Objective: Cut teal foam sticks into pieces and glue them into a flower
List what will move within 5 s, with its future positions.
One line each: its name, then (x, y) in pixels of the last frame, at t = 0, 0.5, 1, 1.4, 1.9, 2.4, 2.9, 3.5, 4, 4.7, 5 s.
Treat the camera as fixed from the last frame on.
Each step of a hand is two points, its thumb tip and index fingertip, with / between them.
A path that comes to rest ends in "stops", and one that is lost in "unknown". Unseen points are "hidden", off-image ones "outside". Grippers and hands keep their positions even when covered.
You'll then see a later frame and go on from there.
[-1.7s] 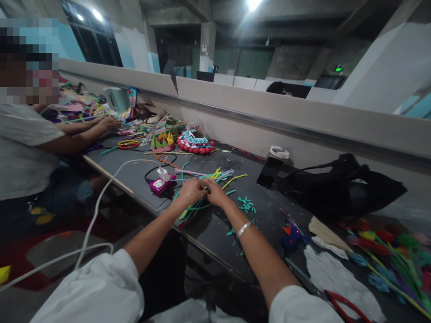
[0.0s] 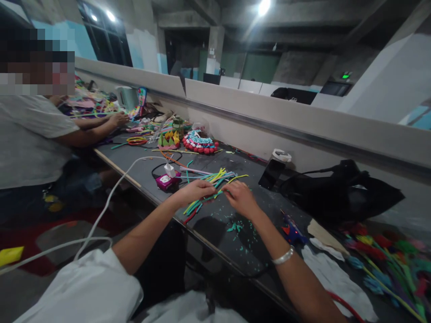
teal fuzzy stick: (214, 195) (232, 226) (250, 224) (262, 235) (248, 255) (241, 264) (248, 266) (256, 239) (269, 252) (266, 256) (268, 257)
left hand: (215, 190)/(215, 196) (246, 227)/(244, 234) (258, 224)/(256, 230) (269, 230)/(269, 229) (273, 247)/(270, 249) (273, 264)/(270, 270) (274, 263)/(272, 266) (269, 235)/(265, 233) (272, 254)/(268, 258) (265, 256)/(265, 260) (271, 258)/(267, 265)
right hand: (225, 193)/(222, 193) (267, 220)/(261, 220) (282, 240)/(275, 237) (262, 251)/(256, 247) (274, 248)/(266, 241) (273, 258)/(267, 259) (277, 256)/(271, 260) (268, 254)/(262, 252) (285, 254)/(279, 251) (276, 260)/(265, 255) (277, 259)/(268, 257)

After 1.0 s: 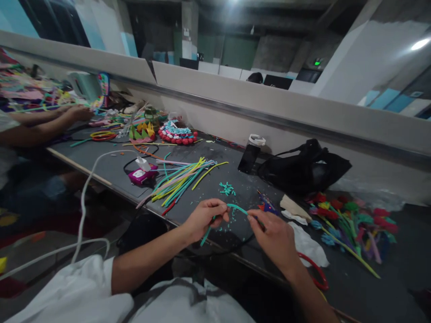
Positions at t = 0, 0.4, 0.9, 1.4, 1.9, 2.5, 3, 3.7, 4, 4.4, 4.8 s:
teal fuzzy stick: (224, 207) (235, 216) (221, 236) (214, 245) (221, 246) (230, 220) (241, 229) (238, 234) stops
left hand: (229, 206)/(228, 212) (239, 210)/(241, 210) (242, 225)/(240, 226) (242, 239)/(240, 245) (243, 238)/(243, 241) (239, 214)/(237, 214) (241, 231)/(239, 235) (236, 233)/(236, 237) (241, 234)/(238, 241) (240, 237)/(237, 246) (239, 235)/(239, 242)
right hand: (251, 218)/(246, 216) (236, 230)/(231, 227) (244, 225)/(237, 221) (243, 234)/(239, 236) (247, 232)/(242, 236) (240, 232)/(236, 231) (254, 229)/(250, 227) (246, 236)/(237, 233) stops

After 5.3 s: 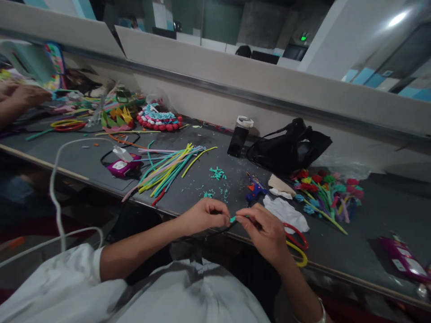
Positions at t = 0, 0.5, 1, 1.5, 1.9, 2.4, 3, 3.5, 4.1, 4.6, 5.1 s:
teal fuzzy stick: (232, 219) (230, 214) (231, 209) (232, 218) (232, 211) (233, 217) (235, 223) (231, 214) (231, 219) (231, 215) (232, 222)
left hand: (231, 223)/(228, 227) (231, 215)/(229, 219) (229, 209)/(229, 214) (233, 220)/(230, 226) (230, 213)/(230, 219) (232, 220)/(230, 225) (230, 227)/(230, 233) (230, 212)/(228, 216) (228, 229)/(227, 228) (232, 216)/(228, 222) (229, 222)/(226, 230)
right hand: (239, 217)/(238, 218) (237, 212)/(234, 215) (236, 217)/(232, 218) (237, 213)/(233, 215) (236, 221)/(230, 224) (236, 214)/(234, 219) (238, 214)/(236, 221) (242, 221)/(236, 225) (237, 215)/(230, 214) (235, 223)/(232, 227) (238, 216)/(235, 220)

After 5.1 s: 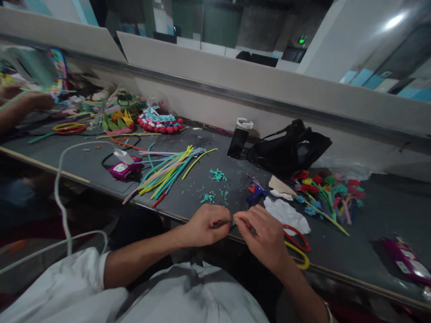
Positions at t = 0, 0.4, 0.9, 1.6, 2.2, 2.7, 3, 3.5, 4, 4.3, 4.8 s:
teal fuzzy stick: (232, 223) (231, 217) (231, 222) (229, 211) (228, 219) (229, 211) (231, 219) (231, 212) (229, 214) (228, 214) (231, 217)
left hand: (230, 224)/(227, 232) (231, 218)/(230, 224) (227, 225)/(227, 231) (226, 212)/(228, 217) (222, 221)/(220, 228) (226, 212)/(227, 216) (224, 219)/(223, 225) (226, 214)/(229, 218) (225, 215)/(229, 220) (224, 215)/(225, 221) (224, 220)/(222, 226)
right hand: (239, 218)/(236, 222) (235, 219)/(232, 226) (237, 218)/(235, 225) (232, 220)/(229, 227) (233, 218)/(232, 225) (230, 217)/(230, 226) (234, 219)/(232, 226) (232, 212)/(233, 221) (230, 218)/(230, 225) (229, 218)/(227, 226) (234, 209)/(233, 214)

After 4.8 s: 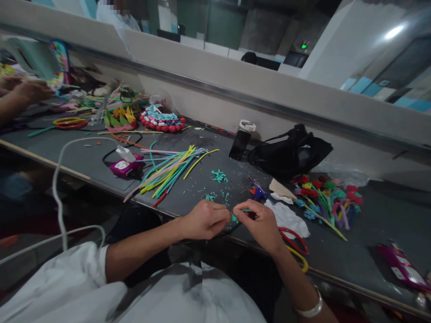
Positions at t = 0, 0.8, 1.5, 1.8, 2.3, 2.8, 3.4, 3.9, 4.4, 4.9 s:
teal fuzzy stick: (234, 218) (230, 213) (233, 221) (232, 217) (231, 211) (229, 213) (227, 221) (231, 225) (226, 210) (231, 206)
left hand: (226, 221)/(225, 227) (227, 215)/(227, 219) (225, 221)/(221, 226) (227, 221)/(227, 226) (230, 212)/(231, 213) (228, 215)/(228, 216) (229, 221)/(225, 220) (226, 225)/(227, 229) (230, 218)/(219, 218) (226, 217)/(231, 212)
right hand: (237, 211)/(236, 216) (229, 217)/(229, 226) (233, 220)/(233, 227) (232, 213)/(233, 218) (230, 216)/(233, 221) (234, 217)/(232, 217) (233, 219)/(232, 224) (232, 219)/(234, 228) (233, 220)/(231, 226) (236, 214)/(237, 222)

